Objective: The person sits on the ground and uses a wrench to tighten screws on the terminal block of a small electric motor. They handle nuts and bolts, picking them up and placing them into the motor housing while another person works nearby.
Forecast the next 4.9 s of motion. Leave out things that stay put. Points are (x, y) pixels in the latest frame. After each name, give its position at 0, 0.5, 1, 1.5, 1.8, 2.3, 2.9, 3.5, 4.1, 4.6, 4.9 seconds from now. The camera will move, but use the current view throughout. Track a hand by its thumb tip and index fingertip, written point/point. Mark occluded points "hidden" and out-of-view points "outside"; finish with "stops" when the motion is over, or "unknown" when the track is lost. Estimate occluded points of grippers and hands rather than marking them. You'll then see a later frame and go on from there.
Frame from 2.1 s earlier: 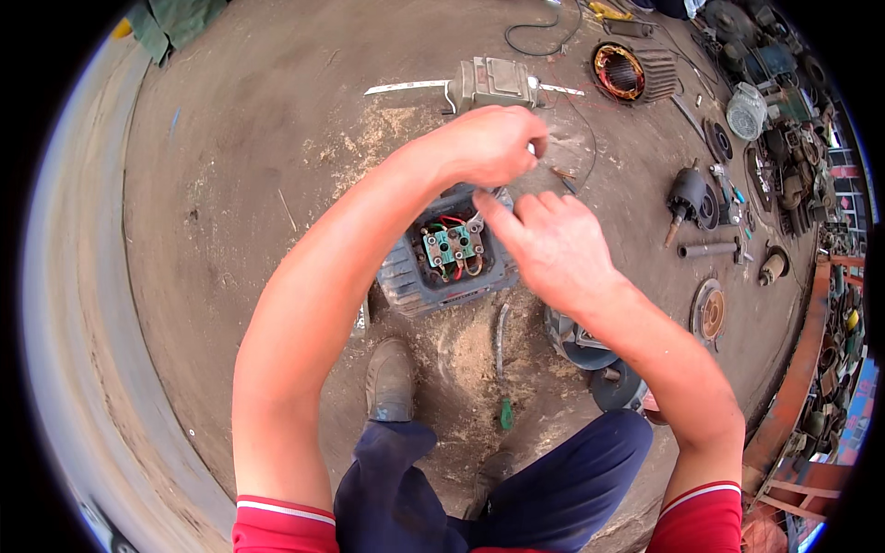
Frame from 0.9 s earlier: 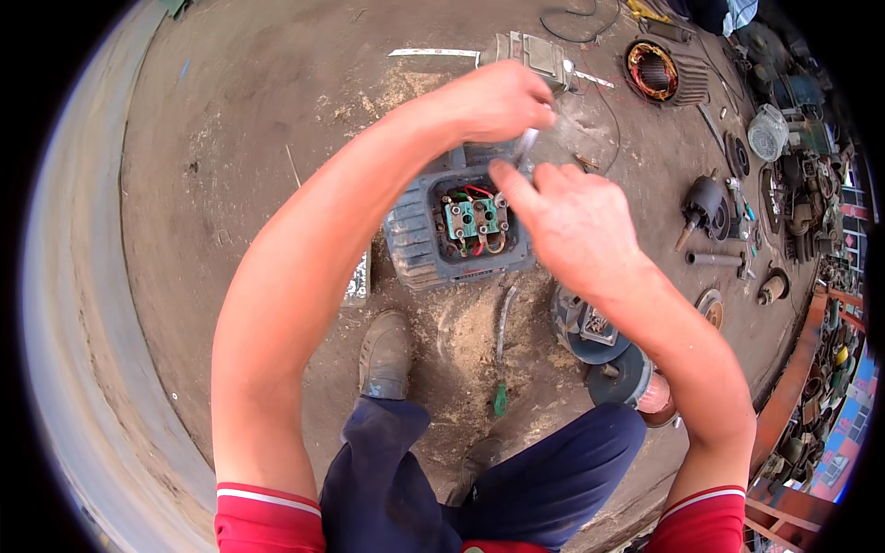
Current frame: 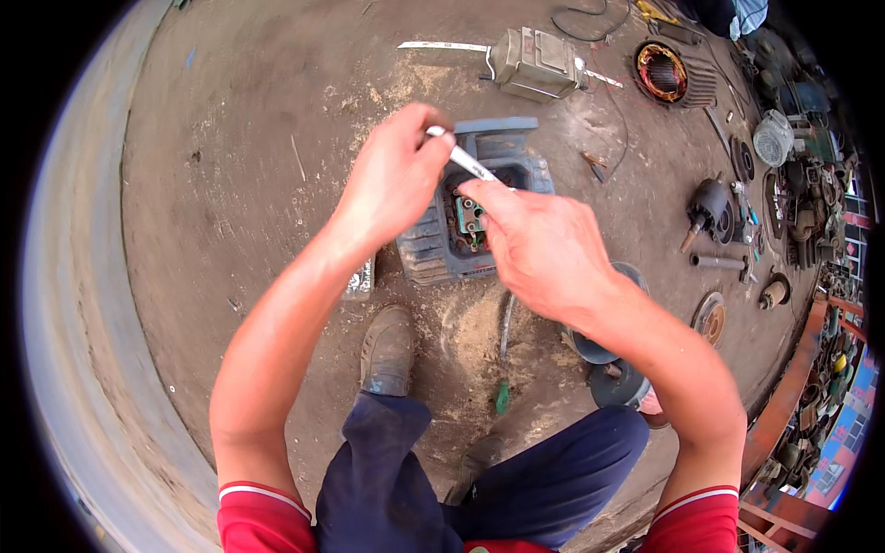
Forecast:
silver combination wrench: (467, 162) (526, 241) (527, 235) (523, 305) (520, 311) (531, 300) (530, 299) (536, 254) (539, 237) (530, 222) (539, 220)
left hand: (446, 140)/(447, 133) (530, 145)/(534, 135) (492, 206)/(493, 192) (492, 214)/(503, 201) (497, 210)/(488, 204) (500, 203)/(506, 188) (496, 202)/(499, 194) (495, 201)/(500, 189) (500, 204)/(502, 193) (488, 236)/(500, 211) (498, 231)/(503, 208)
right hand: (488, 220)/(484, 209) (562, 226)/(563, 218) (530, 253)/(536, 239) (518, 324)/(520, 315) (517, 329)/(516, 322) (532, 318)/(524, 315) (529, 315)/(523, 313) (544, 269)/(538, 272) (552, 252)/(546, 251) (554, 225)/(550, 223) (561, 218)/(558, 219)

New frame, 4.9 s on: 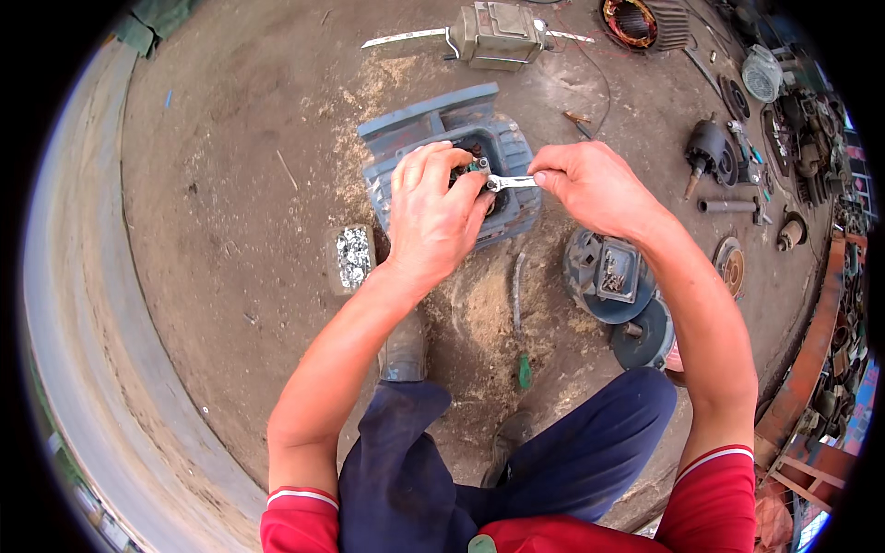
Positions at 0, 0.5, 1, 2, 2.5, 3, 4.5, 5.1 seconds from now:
silver combination wrench: (521, 182) (465, 228) (511, 144) (439, 190) (522, 167) (464, 227) (616, 347) (535, 373)
left hand: (482, 200)/(480, 176) (451, 272)/(442, 253) (528, 93)/(528, 88) (402, 205)/(409, 201) (542, 99)/(532, 87) (453, 280)/(434, 247) (559, 409)/(545, 398) (688, 520)/(684, 505)
right hand: (542, 176)/(541, 178) (470, 214)/(454, 223) (522, 185)/(495, 148) (437, 202)/(433, 228) (561, 166)/(565, 162) (444, 225)/(445, 254) (593, 336)/(563, 331) (540, 396)/(527, 386)

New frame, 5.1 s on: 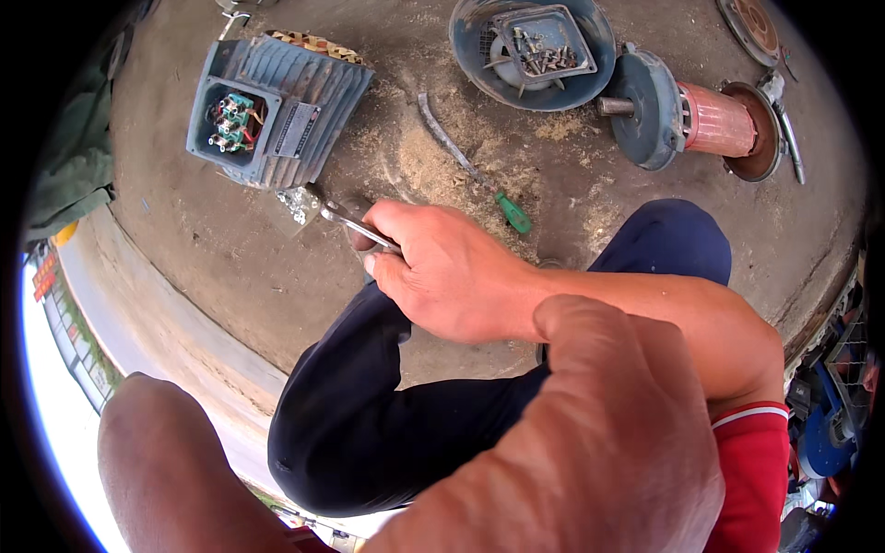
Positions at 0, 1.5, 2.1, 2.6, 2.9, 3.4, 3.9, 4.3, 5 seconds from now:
silver combination wrench: (368, 232) (287, 75) (308, 60) (336, 112) (304, 80) (272, 82) (274, 67) (307, 85) (304, 69)
left hand: (650, 531)/(644, 491) (304, 145)/(278, 122) (328, 137)/(301, 111) (284, 142)/(261, 126) (276, 126)/(247, 116) (279, 121)/(245, 114) (273, 117)/(247, 114) (272, 120)/(250, 115) (287, 112)/(265, 106)
right hand: (379, 258)/(381, 248) (286, 67)/(301, 59) (305, 54)/(322, 44) (326, 111)/(329, 113) (303, 83)/(318, 77) (270, 69)/(279, 61) (270, 46)/(276, 43) (301, 84)/(311, 93) (304, 61)/(320, 55)

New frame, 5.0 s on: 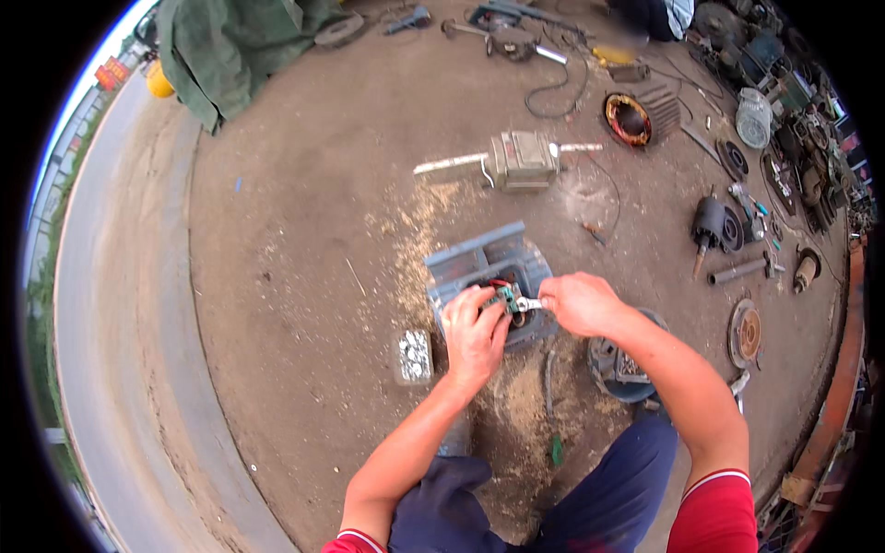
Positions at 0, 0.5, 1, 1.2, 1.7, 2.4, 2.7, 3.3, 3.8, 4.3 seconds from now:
silver combination wrench: (532, 304) (507, 302) (541, 361) (543, 387) (536, 399) (537, 362) (521, 317) (516, 320) (459, 321) (512, 297)
left hand: (502, 320)/(499, 305) (492, 311)/(487, 303) (485, 304)/(477, 297) (486, 310)/(480, 301) (484, 312)/(475, 303) (485, 316)/(486, 304) (488, 316)/(487, 307) (488, 337)/(477, 322) (439, 326)/(448, 336) (544, 283)/(536, 276)
right hand: (542, 303)/(544, 303) (519, 305)/(522, 307) (544, 367)/(541, 370) (547, 391)/(542, 396) (538, 407)/(533, 402) (542, 373)/(538, 367) (530, 321)/(529, 314) (520, 325)/(513, 324) (471, 323)/(461, 324) (559, 292)/(545, 281)

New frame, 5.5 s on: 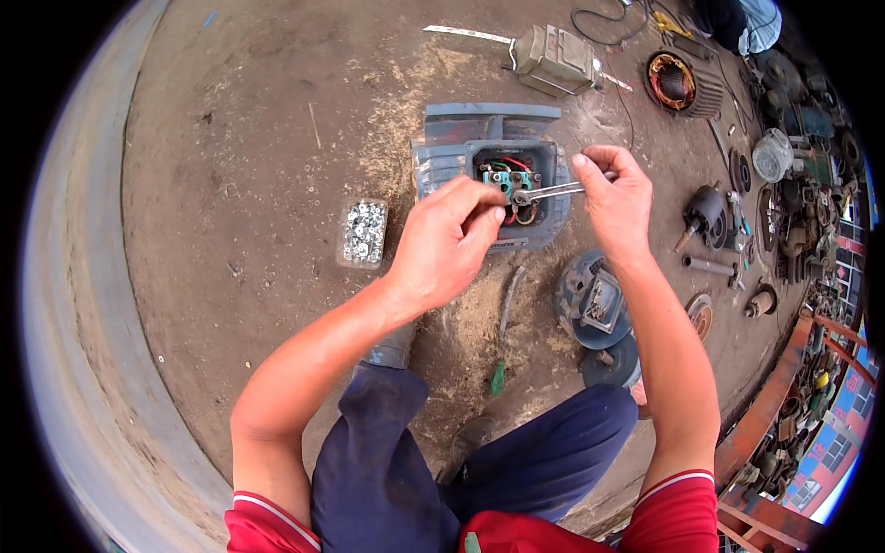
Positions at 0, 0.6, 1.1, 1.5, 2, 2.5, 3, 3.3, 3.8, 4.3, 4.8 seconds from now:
silver combination wrench: (559, 189) (472, 213) (506, 221) (529, 226) (489, 161) (530, 236) (531, 233) (531, 232) (532, 229) (524, 217) (493, 241)
left hand: (498, 215)/(500, 203) (450, 227)/(443, 217) (572, 146)/(565, 130) (489, 253)/(482, 235) (478, 130)/(482, 119) (514, 254)/(504, 238) (506, 128)/(500, 119) (560, 140)/(549, 128) (466, 243)/(469, 231) (443, 225)/(448, 215) (450, 195)/(454, 181)
right hand: (570, 159)/(574, 156) (460, 220)/(444, 225) (551, 202)/(539, 174) (533, 250)/(538, 243) (474, 232)/(465, 215) (531, 249)/(538, 250) (502, 223)/(490, 202) (558, 206)/(553, 192) (530, 234)/(531, 234) (526, 223)/(522, 235) (498, 252)/(491, 254)

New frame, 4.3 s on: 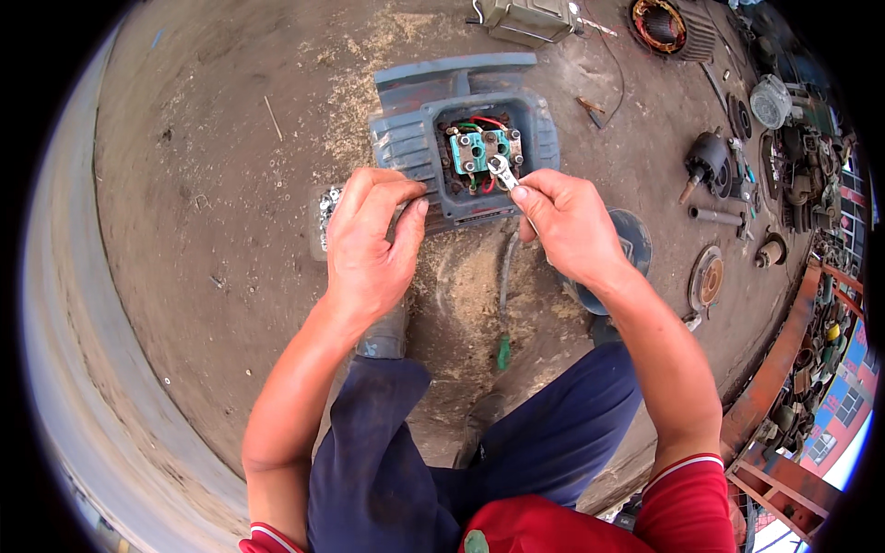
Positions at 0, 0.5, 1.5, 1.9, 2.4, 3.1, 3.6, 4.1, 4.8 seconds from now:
silver combination wrench: (510, 182) (476, 214) (517, 213) (490, 243) (499, 172) (440, 213) (526, 182) (517, 163) (474, 226)
left hand: (415, 204)/(418, 192) (416, 169)/(418, 152) (457, 177)/(468, 159) (460, 182)/(451, 165) (453, 181)/(461, 159) (406, 149)/(400, 130) (464, 177)/(464, 164) (463, 177)/(462, 163) (477, 145)/(475, 127)
right hand: (513, 189)/(510, 202) (483, 226)/(476, 229) (509, 197)/(500, 212) (488, 237)/(481, 247) (520, 176)/(522, 176) (441, 198)/(428, 203) (539, 188)/(538, 188) (532, 161)/(541, 162) (478, 215)/(462, 225)

